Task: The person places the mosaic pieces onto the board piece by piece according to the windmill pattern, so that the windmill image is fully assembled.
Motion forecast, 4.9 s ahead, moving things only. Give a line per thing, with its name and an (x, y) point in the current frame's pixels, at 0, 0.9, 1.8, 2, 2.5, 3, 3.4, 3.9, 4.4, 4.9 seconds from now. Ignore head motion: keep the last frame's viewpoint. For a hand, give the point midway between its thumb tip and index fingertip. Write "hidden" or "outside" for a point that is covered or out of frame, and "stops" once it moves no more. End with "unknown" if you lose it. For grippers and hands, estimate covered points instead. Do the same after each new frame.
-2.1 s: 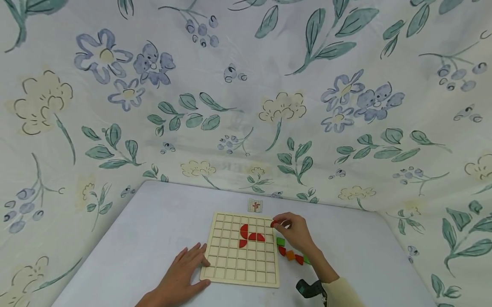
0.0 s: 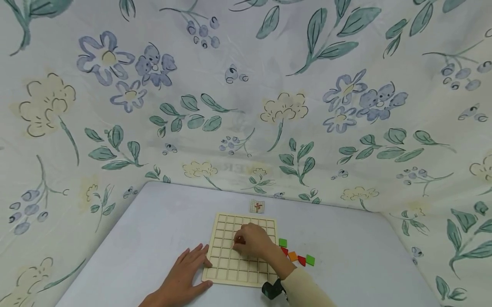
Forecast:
red quarter-circle mosaic piece: (239, 240) (235, 242) (235, 231) (236, 227) (241, 226) (234, 238) (234, 243) stops
right hand: (228, 246) (229, 245) (229, 235) (231, 230) (234, 226) (229, 237) (230, 243) (229, 244) (230, 243) (255, 242)

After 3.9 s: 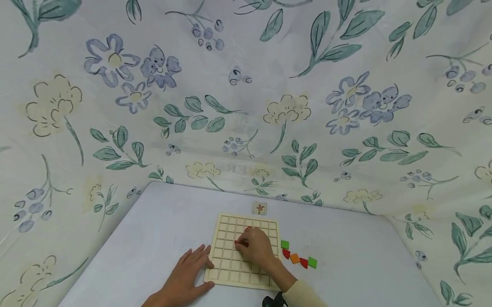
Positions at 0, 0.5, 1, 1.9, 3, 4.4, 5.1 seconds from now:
red quarter-circle mosaic piece: (286, 254) (286, 254) (286, 254) (286, 254) (284, 254) (279, 244) (268, 237)
right hand: (231, 245) (231, 245) (257, 243) (289, 256) (281, 255) (272, 245) (260, 238)

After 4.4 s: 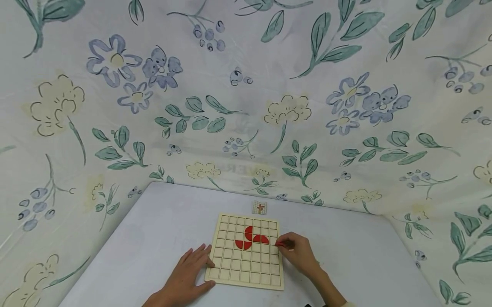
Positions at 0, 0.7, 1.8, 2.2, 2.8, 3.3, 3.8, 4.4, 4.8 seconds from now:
red quarter-circle mosaic piece: (280, 244) (269, 236) (255, 254) (256, 252) (255, 250) stops
right hand: (273, 245) (261, 237) (251, 253) (248, 253) (249, 247) (249, 249) (248, 248) (255, 246) (271, 250)

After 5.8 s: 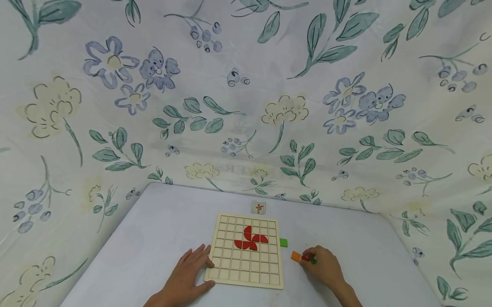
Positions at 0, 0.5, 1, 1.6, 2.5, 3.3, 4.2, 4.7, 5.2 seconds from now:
red quarter-circle mosaic piece: (305, 258) (305, 260) (295, 239) (280, 231) (254, 251) stops
right hand: (298, 261) (298, 261) (289, 241) (276, 229) (250, 251) (247, 254) (245, 261) (247, 258) (256, 255)

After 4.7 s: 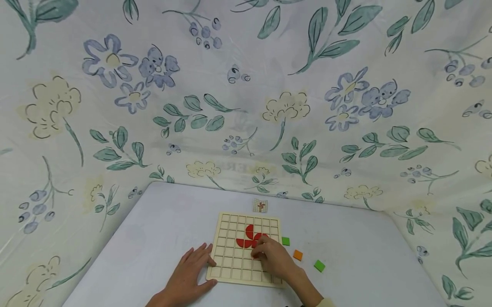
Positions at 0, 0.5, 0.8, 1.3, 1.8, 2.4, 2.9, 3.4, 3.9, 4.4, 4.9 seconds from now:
green square mosaic piece: (320, 265) (320, 265) (320, 265) (320, 265) (320, 266) (321, 265) (314, 261) (300, 254) (282, 248) (263, 247) (249, 252)
right hand: (249, 256) (257, 254) (270, 255) (294, 258) (308, 268) (311, 268) (304, 264) (290, 255) (273, 250) (254, 250) (240, 255)

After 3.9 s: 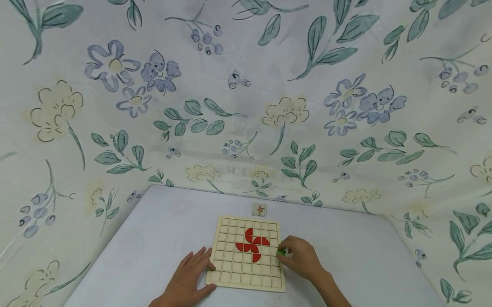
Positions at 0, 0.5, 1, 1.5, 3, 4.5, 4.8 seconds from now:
green square mosaic piece: (281, 252) (263, 251) (249, 256) stops
right hand: (272, 254) (254, 254) (239, 259) (239, 259) (259, 254) (288, 258) (284, 257)

